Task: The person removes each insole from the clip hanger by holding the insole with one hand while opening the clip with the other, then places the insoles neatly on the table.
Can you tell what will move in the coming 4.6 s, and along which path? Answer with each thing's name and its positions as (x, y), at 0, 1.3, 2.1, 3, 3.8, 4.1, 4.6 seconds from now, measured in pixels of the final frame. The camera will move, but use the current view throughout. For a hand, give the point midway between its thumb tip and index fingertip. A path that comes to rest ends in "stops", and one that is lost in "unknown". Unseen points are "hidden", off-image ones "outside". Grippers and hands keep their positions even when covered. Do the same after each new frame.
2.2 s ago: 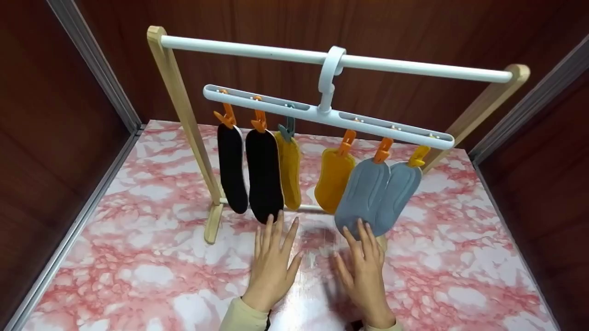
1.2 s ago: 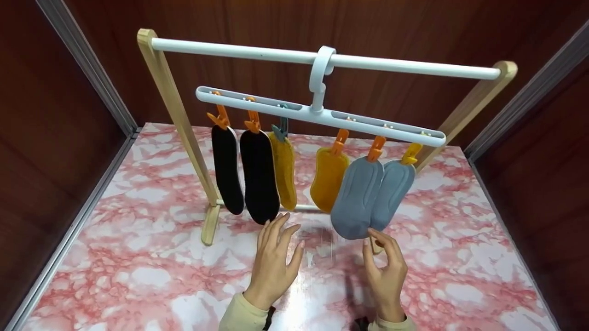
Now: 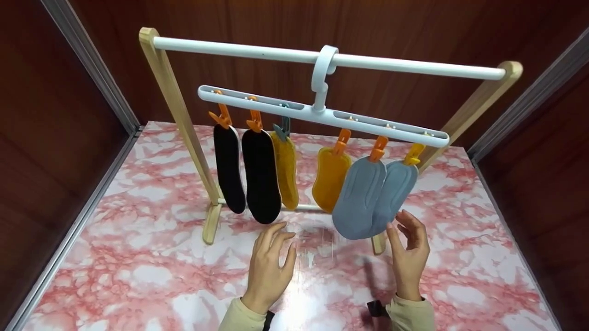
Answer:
left hand: (301, 238) (306, 236) (338, 219) (355, 208) (374, 189) (380, 184) (394, 175)
right hand: (400, 216) (383, 207) (387, 210) (388, 210) (391, 211) stops

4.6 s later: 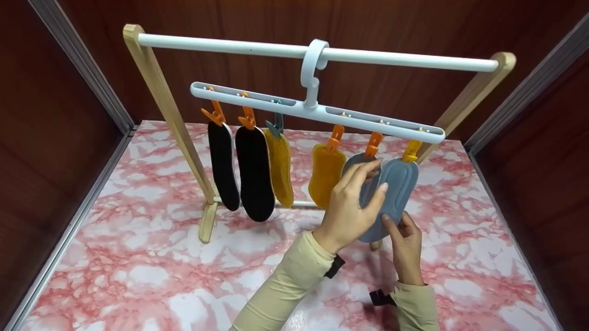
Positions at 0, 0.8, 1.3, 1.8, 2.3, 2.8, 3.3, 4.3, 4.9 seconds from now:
gray-blue insole: (393, 199) (393, 203) (392, 208) (395, 210) (394, 210) (395, 211) (394, 213) (387, 227) (385, 233)
yellow clip: (411, 152) (411, 152) (411, 152) (414, 149) (413, 148) (414, 148) (411, 146) (414, 145) (417, 141)
left hand: (389, 171) (408, 162) (414, 154) (420, 148) (420, 147) (421, 148) (419, 146) (420, 146) (416, 143)
right hand: (389, 207) (391, 211) (393, 212) (398, 215) (397, 216) (401, 219) (400, 221) (396, 231) (395, 239)

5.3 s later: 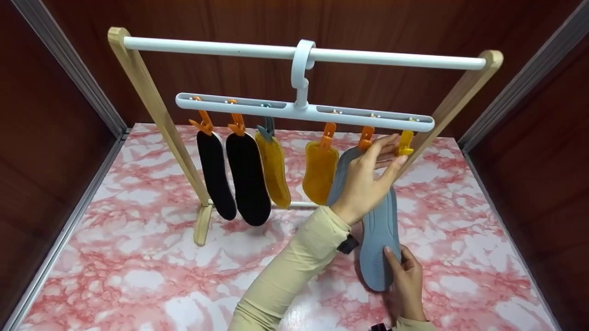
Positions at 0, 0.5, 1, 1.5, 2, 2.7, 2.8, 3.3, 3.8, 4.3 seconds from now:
gray-blue insole: (379, 234) (371, 242) (361, 251) (358, 255) (353, 257) (351, 259) stops
yellow clip: (406, 143) (404, 147) (378, 115) stops
left hand: (407, 146) (402, 151) (398, 157) (393, 158) (386, 160) (378, 162) stops
right hand: (389, 240) (382, 244) (372, 250) (369, 252) (368, 252) (366, 255) (367, 255) (367, 257) stops

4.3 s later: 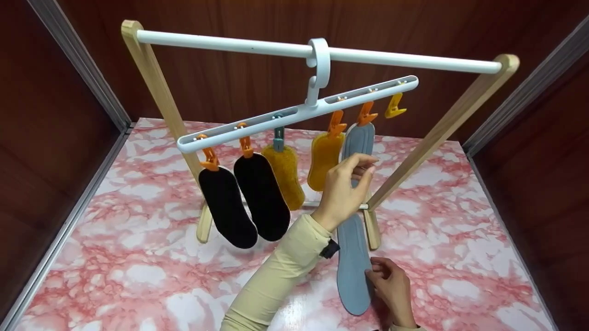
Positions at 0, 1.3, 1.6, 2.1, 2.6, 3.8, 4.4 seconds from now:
gray-blue insole: (358, 145) (358, 145) (358, 145) (358, 145) (358, 145) (359, 166) (361, 172)
left hand: (381, 163) (373, 168) (369, 171) (364, 176) (358, 178) (344, 192) (342, 191)
right hand: (373, 262) (369, 228) (368, 214) (371, 197) (368, 178) (363, 175) (361, 184)

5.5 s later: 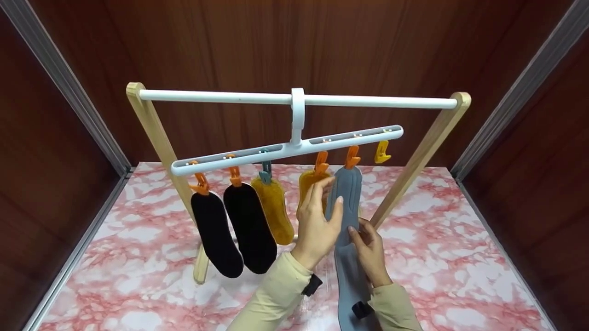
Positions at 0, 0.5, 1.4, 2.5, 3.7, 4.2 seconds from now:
gray-blue insole: (347, 203) (349, 206) (353, 214) (351, 227) stops
left hand: (344, 186) (350, 180) (358, 172) (363, 158) stops
right hand: (353, 220) (354, 223) (355, 230) (353, 236) (351, 242) (353, 244)

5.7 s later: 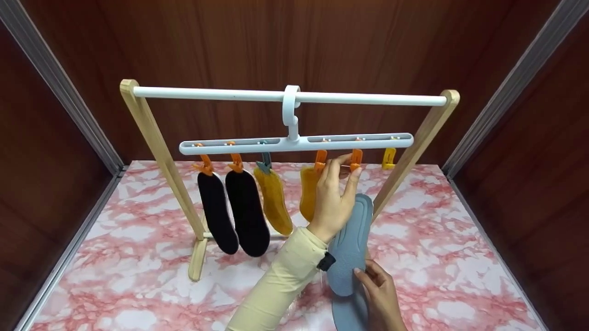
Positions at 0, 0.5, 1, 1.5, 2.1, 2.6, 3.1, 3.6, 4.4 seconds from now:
gray-blue insole: (350, 245) (354, 250) (350, 261) (349, 280) (349, 289) stops
left hand: (361, 161) (359, 164) (356, 168) (352, 176) (336, 186) (318, 193) (309, 197) (305, 191) (308, 186)
right hand: (358, 261) (364, 266) (363, 276) (364, 293) (364, 298) (363, 296) (365, 298) (366, 298) (352, 269)

